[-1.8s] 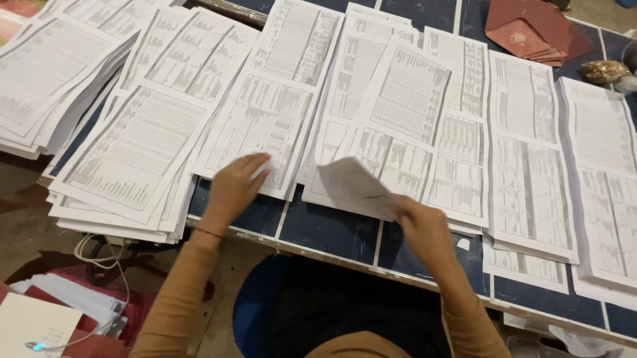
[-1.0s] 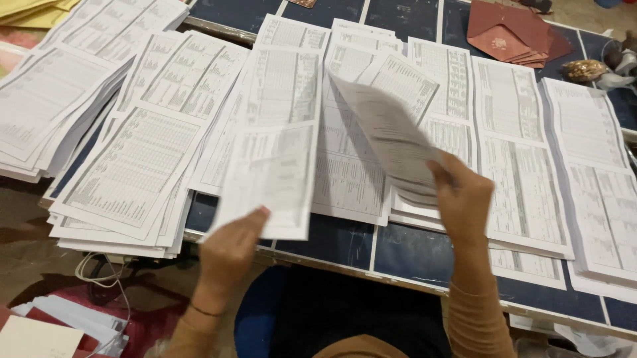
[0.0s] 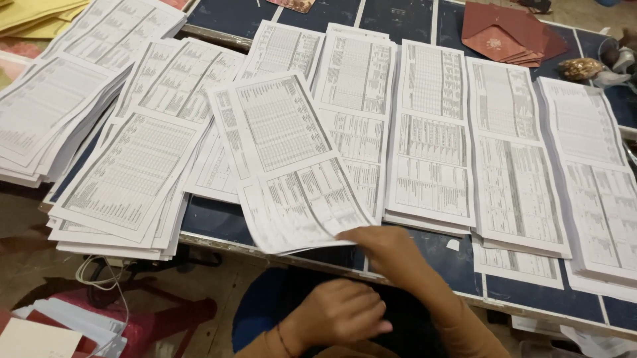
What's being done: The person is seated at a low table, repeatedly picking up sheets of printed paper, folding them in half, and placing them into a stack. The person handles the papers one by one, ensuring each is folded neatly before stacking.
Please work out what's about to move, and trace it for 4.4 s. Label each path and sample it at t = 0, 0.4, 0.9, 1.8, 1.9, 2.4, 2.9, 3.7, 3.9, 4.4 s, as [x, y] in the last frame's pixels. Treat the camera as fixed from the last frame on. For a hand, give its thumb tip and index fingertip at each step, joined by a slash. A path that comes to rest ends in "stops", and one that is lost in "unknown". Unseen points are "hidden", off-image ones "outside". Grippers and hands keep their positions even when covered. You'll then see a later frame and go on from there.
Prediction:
bunch of printed sheets: [296, 167] [351, 241] [366, 243] [372, 288] [385, 269] [387, 230] [266, 157] [144, 125] [172, 125] [172, 125]
left hand: [394, 326]/[377, 312] [262, 179]/[275, 179] [266, 199]/[258, 194] [266, 222]/[268, 210] [262, 226]/[261, 220] [266, 217]/[265, 216] [172, 195]/[174, 197] [93, 204]/[64, 222] [88, 203]/[60, 205] [486, 226]/[501, 210]
right hand: [367, 248]/[340, 238] [508, 274]/[496, 258] [505, 248]/[510, 239] [525, 286]/[512, 274] [531, 275]/[523, 269] [508, 254]/[508, 252] [488, 236]/[476, 229] [479, 246]/[471, 238] [537, 256]/[539, 254] [619, 294]/[609, 253]

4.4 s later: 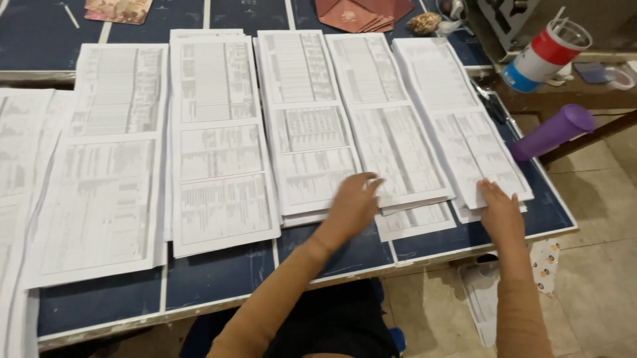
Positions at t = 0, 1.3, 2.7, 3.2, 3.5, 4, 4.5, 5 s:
bunch of printed sheets: [458, 111] [428, 135] [398, 123] [380, 124] [373, 121] [361, 125] stops
left hand: [375, 198]/[383, 179] [409, 208]/[410, 203] [329, 209]/[334, 192] [319, 222]/[324, 201] [313, 205]/[321, 192] [312, 201]/[318, 204] [315, 219]/[315, 207] [316, 211]/[316, 206]
right hand: [497, 213]/[481, 181] [439, 195]/[439, 192] [396, 152]/[399, 154] [352, 168]/[356, 169] [335, 167]/[333, 167] [337, 197]/[335, 195] [335, 199]/[331, 195] [328, 222]/[329, 210]

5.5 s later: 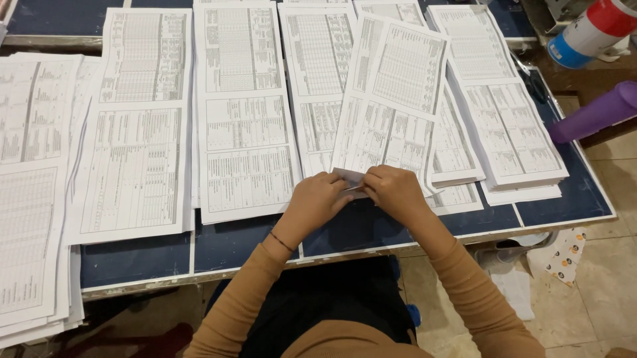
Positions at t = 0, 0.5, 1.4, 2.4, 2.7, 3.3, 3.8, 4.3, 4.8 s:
bunch of printed sheets: [393, 107] [393, 107] [367, 115] [249, 129] [254, 121] [263, 117] [181, 135] [208, 170] [290, 224]
printed paper sheet: [139, 105] [139, 105] [139, 105] [139, 105] [139, 105] [140, 131] [206, 208] hidden hidden
left hand: [351, 198]/[347, 189] [344, 197]/[346, 193] [268, 231]/[261, 182] [240, 216]/[243, 216] [168, 205]/[171, 201] [79, 250]/[94, 231] [204, 274]/[207, 263] [269, 308]/[264, 303] [148, 221]/[157, 219]
right hand: [365, 186]/[367, 185] [378, 171]/[372, 170] [376, 168]/[378, 150] [255, 228]/[248, 210] [275, 206]/[258, 198] [314, 164]/[320, 151] [231, 201]/[196, 196] [290, 242]/[256, 235] [421, 217]/[437, 150]

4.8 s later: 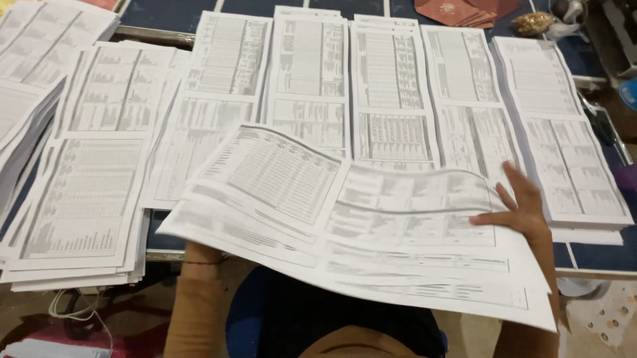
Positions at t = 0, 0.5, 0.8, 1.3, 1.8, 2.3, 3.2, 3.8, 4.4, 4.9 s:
bunch of printed sheets: [338, 219] [362, 210] [368, 182] [366, 199] [361, 228] [377, 219] [367, 183] [337, 206] [144, 148] [90, 130]
left hand: [206, 196]/[213, 196] [237, 194]/[240, 193] [210, 201]/[214, 204] [229, 218]/[229, 226] [239, 224]/[238, 223] [237, 212]/[237, 219] [226, 224]/[227, 219] [213, 205]/[213, 213] [75, 222]/[75, 228] [33, 215]/[20, 215]
right hand: [475, 230]/[501, 167] [487, 215]/[483, 210] [522, 223]/[548, 202] [502, 237]/[515, 223] [504, 245]/[484, 237] [507, 237]/[521, 216] [516, 233]/[522, 216] [472, 198]/[471, 194] [449, 208]/[440, 204] [439, 214]/[429, 209]

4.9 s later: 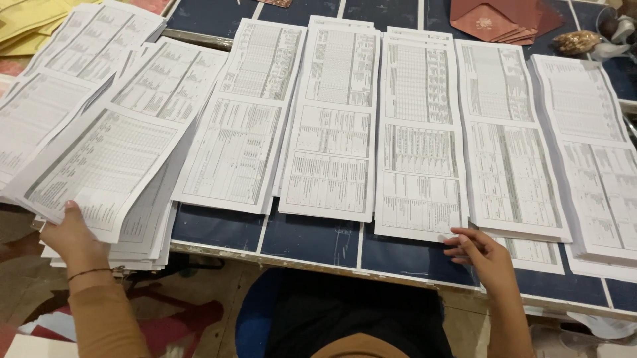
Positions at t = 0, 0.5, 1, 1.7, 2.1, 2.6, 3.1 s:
bunch of printed sheets: [131, 127] [171, 128] hidden hidden hidden hidden hidden
bunch of printed sheets: [589, 142] [589, 142] [613, 159] [607, 160] [605, 150] [592, 159] [574, 166]
left hand: [74, 202]/[62, 200] [185, 176]/[178, 156] [528, 214]/[544, 204] [516, 220]/[524, 208] [524, 230]/[535, 225] [509, 249]/[517, 246] [518, 251]/[525, 253]
right hand: [462, 237]/[451, 231] [632, 268]/[636, 244] [625, 273]/[618, 251] outside/[630, 236] [612, 206]/[608, 198] [555, 234]/[558, 233] [536, 258]/[536, 243]

